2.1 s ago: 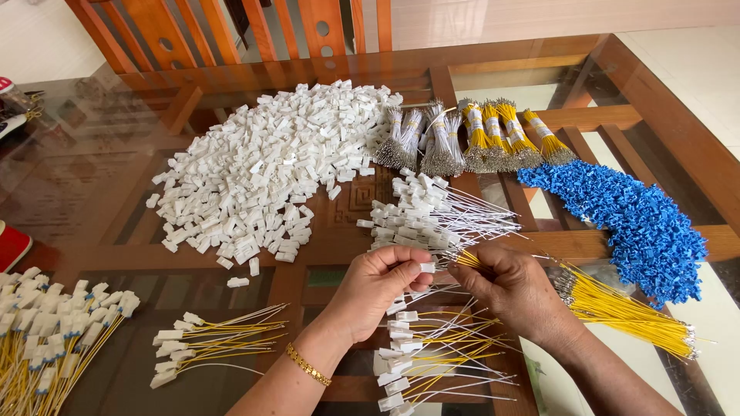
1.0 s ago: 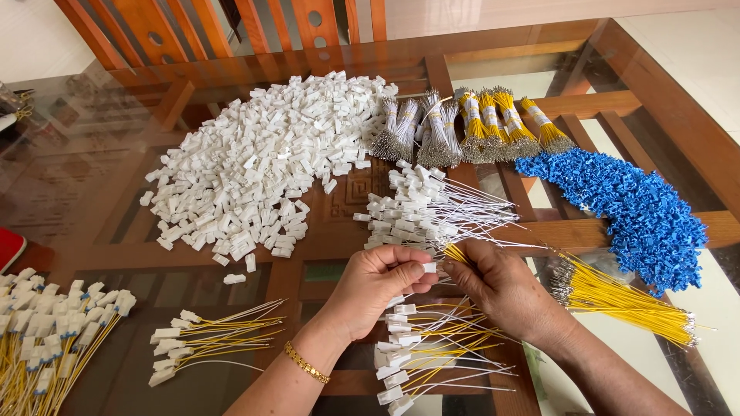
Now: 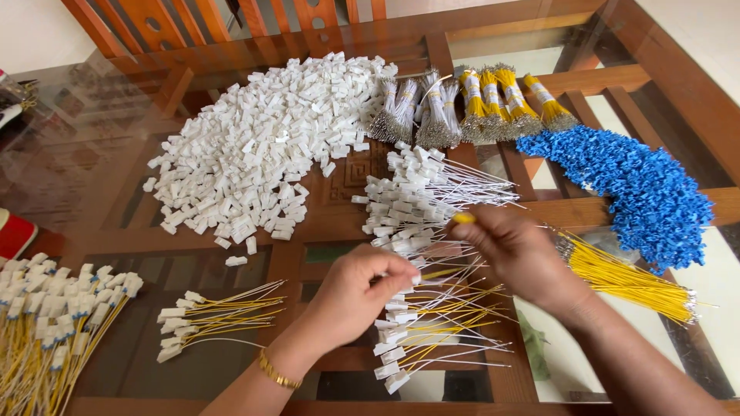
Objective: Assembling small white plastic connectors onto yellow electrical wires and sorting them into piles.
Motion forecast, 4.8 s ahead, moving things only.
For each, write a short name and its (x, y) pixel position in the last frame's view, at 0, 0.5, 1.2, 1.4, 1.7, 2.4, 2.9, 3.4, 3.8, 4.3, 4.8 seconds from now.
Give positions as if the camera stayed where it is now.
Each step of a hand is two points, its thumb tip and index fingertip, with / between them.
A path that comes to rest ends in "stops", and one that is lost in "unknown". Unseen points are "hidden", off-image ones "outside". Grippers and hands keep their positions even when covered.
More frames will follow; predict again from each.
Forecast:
small bunch of yellow wires: (464, 218) (480, 209) (475, 230) (467, 236) (466, 237) (455, 238) (451, 245) (439, 268) (463, 226) (456, 237) (455, 246)
white connector with wire: (415, 280) (403, 291) hidden hidden hidden hidden hidden hidden hidden hidden hidden
white connector with wire: hidden (392, 260) (413, 237) (418, 239) (418, 248) (418, 249) (424, 256) (409, 289) hidden hidden hidden
white connector with wire: hidden hidden hidden hidden hidden hidden hidden hidden (402, 271) (392, 252) (408, 257)
left hand: (410, 280)/(416, 276) (388, 267)/(395, 248) (412, 253)/(416, 233) (411, 251)/(416, 233) (406, 254)/(415, 241) (410, 256)/(417, 240) (415, 265)/(420, 252) (380, 271)/(388, 262) (393, 273)/(404, 269) (392, 261)/(396, 249) (399, 261)/(410, 251)
right hand: (454, 231)/(456, 234) (467, 220)/(463, 223) (454, 252)/(448, 251) (450, 256)/(444, 255) (451, 256)/(448, 258) (446, 256)/(443, 258) (442, 262)/(454, 270) (434, 283)/(434, 286) (451, 237)/(445, 235) (437, 261)/(438, 253) (439, 268)/(442, 267)

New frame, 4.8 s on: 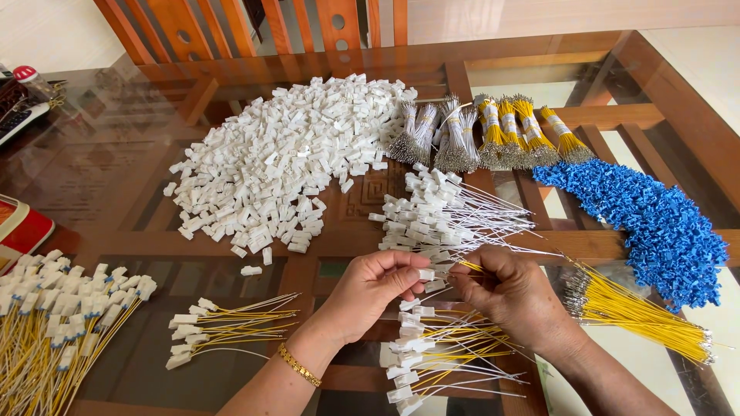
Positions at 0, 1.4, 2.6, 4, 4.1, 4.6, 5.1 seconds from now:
small bunch of yellow wires: (472, 266) (456, 265) (474, 259) (478, 263) (472, 261) (463, 260) (465, 278)
white connector with wire: (425, 274) (432, 279) (425, 307) (425, 307) (425, 307) (425, 307) hidden
white connector with wire: hidden hidden (435, 268) (438, 272) (440, 273) (440, 276) (437, 317)
left hand: (416, 277)/(427, 268) (426, 275)/(431, 270) (441, 278)/(442, 264) (433, 278)/(439, 266) (433, 278)/(438, 266) (439, 279)/(441, 269) (400, 301)/(404, 292)
right hand: (455, 287)/(457, 286) (456, 283)/(456, 286) (461, 286)/(462, 273) (460, 283)/(459, 281) (459, 284)/(455, 279) (456, 282)/(458, 286) (456, 291)/(443, 295)

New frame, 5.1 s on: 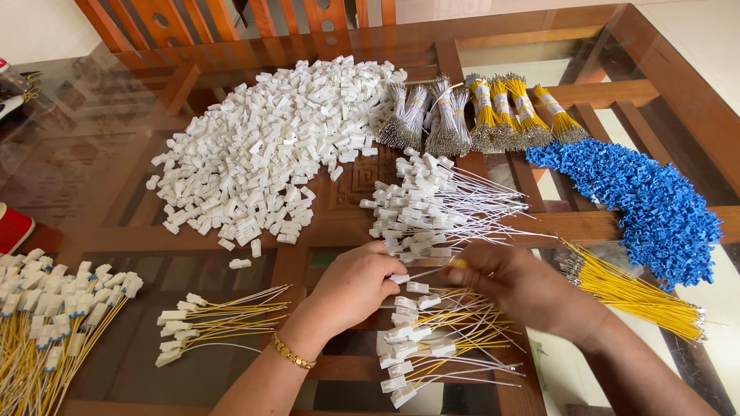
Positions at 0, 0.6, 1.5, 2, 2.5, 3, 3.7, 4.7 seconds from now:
small bunch of yellow wires: (459, 263) (450, 250) (465, 248) (465, 252) (466, 251) (463, 252) (539, 193) (457, 245)
white connector with wire: (399, 278) (433, 250) (427, 250) (428, 255) (430, 256) (435, 263) (438, 307) (420, 294)
left hand: (394, 289)/(398, 279) (436, 257)/(442, 248) (426, 259)/(438, 252) (425, 264)/(434, 246) (422, 262)/(431, 250) (432, 269)/(441, 257) (431, 311)/(440, 307) (384, 270)/(384, 260)
right hand: (450, 277)/(437, 280) (456, 264)/(457, 267) (464, 260)/(461, 255) (468, 262)/(469, 260) (465, 262)/(468, 263) (455, 268)/(460, 274) (529, 195)/(513, 187) (454, 258)/(454, 259)

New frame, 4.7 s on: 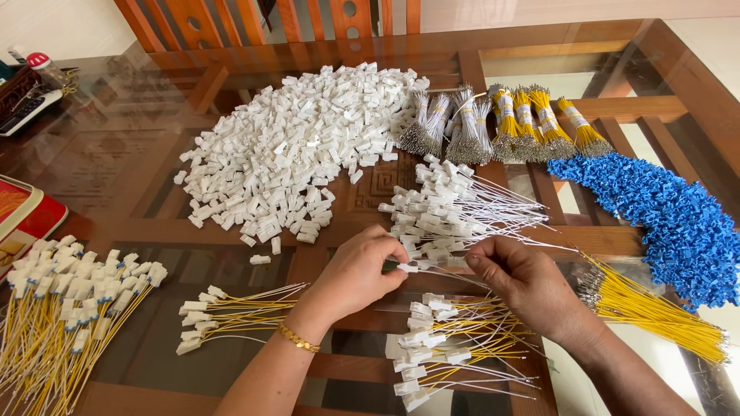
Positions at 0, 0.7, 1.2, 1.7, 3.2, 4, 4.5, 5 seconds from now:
small bunch of yellow wires: hidden hidden hidden hidden hidden (670, 219) (688, 206) (569, 201)
white connector with wire: (407, 267) (440, 261) (443, 266) (445, 267) (445, 293) hidden hidden hidden
white connector with wire: hidden hidden hidden hidden (438, 251) (407, 246) (405, 232) (474, 229)
left hand: (400, 275)/(400, 265) (441, 280)/(447, 257) (433, 268)/(444, 258) (436, 270)/(445, 261) (421, 263)/(433, 251) (400, 255)/(396, 245) (400, 247)/(405, 237) (464, 240)/(476, 228)
right hand: (471, 267)/(470, 267) (477, 266)/(482, 267) (473, 272)/(479, 272) (470, 274)/(468, 270) (645, 285)/(650, 265) (694, 237)/(680, 230) (684, 237)/(680, 234) (561, 222)/(563, 233)

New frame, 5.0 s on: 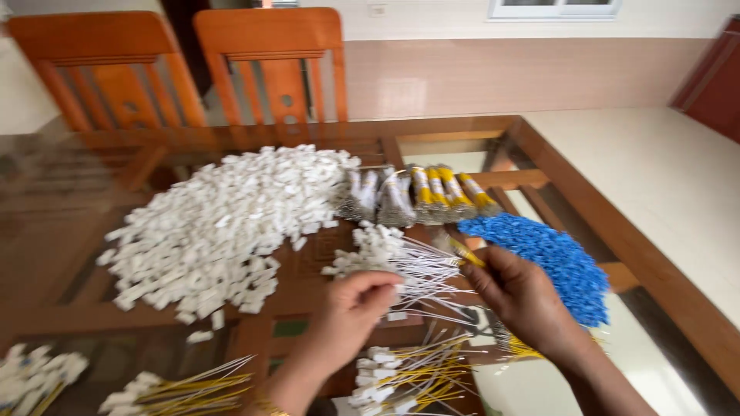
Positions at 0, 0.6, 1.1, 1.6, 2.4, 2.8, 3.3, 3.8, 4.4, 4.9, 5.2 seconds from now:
small bunch of yellow wires: (472, 258) (427, 290) (426, 297) (419, 298) (425, 288) (443, 258) (432, 289) (428, 294) (421, 290) (414, 299) (412, 296)
white connector with wire: (399, 285) (388, 300) (386, 297) (389, 302) (395, 321) (386, 350) (386, 350) (386, 350) (386, 350) hidden hidden
white connector with wire: hidden hidden hidden hidden hidden (397, 321) (385, 302) (387, 299) (388, 299) (397, 305) (395, 305)
left hand: (395, 297)/(404, 285) (388, 301)/(397, 292) (382, 292)/(393, 301) (378, 291)/(389, 303) (393, 301)/(393, 318) (394, 326)/(392, 313) (386, 313)/(391, 300) (378, 295)/(391, 299) (379, 291)/(388, 304) (390, 299)/(394, 310) (391, 293)/(394, 307)
right hand: (468, 275)/(472, 283) (414, 304)/(407, 302) (420, 314)/(425, 313) (412, 313)/(408, 315) (418, 300)/(420, 313) (439, 269)/(433, 274) (415, 306)/(412, 309) (415, 305)/(420, 313) (414, 305)/(414, 307) (415, 313)/(418, 314) (413, 311)/(411, 309)

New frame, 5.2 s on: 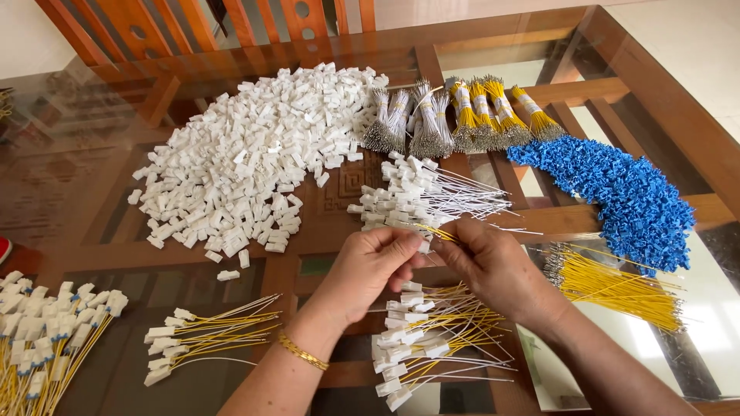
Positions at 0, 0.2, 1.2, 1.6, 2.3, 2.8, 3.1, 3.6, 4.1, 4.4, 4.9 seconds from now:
small bunch of yellow wires: (443, 236) (480, 207) (472, 231) (462, 237) (454, 238) (450, 241) (507, 189) (500, 196) (504, 197) (500, 201) (492, 209)
white connector with wire: (423, 246) (414, 299) (411, 290) (411, 290) (411, 290) (411, 290) hidden hidden hidden hidden hidden
white connector with wire: hidden hidden (415, 242) (419, 245) (421, 249) (424, 251) (412, 289) stops
left hand: (418, 234)/(422, 248) (413, 310)/(412, 301) (414, 247)/(419, 230) (405, 242)/(417, 232) (410, 245)/(420, 238) (415, 248)/(423, 241) (420, 302)/(426, 293) (448, 229)/(446, 208) (434, 219)/(434, 213) (427, 236)/(428, 226) (414, 241)/(415, 222)
right hand: (444, 252)/(442, 250) (466, 215)/(458, 227) (446, 242)/(446, 248) (447, 253)/(448, 250) (445, 255)/(445, 254) (440, 256)/(439, 256) (493, 195)/(478, 202) (482, 198)/(474, 202) (479, 201)/(477, 203) (472, 203)/(469, 209) (465, 211)/(462, 216)

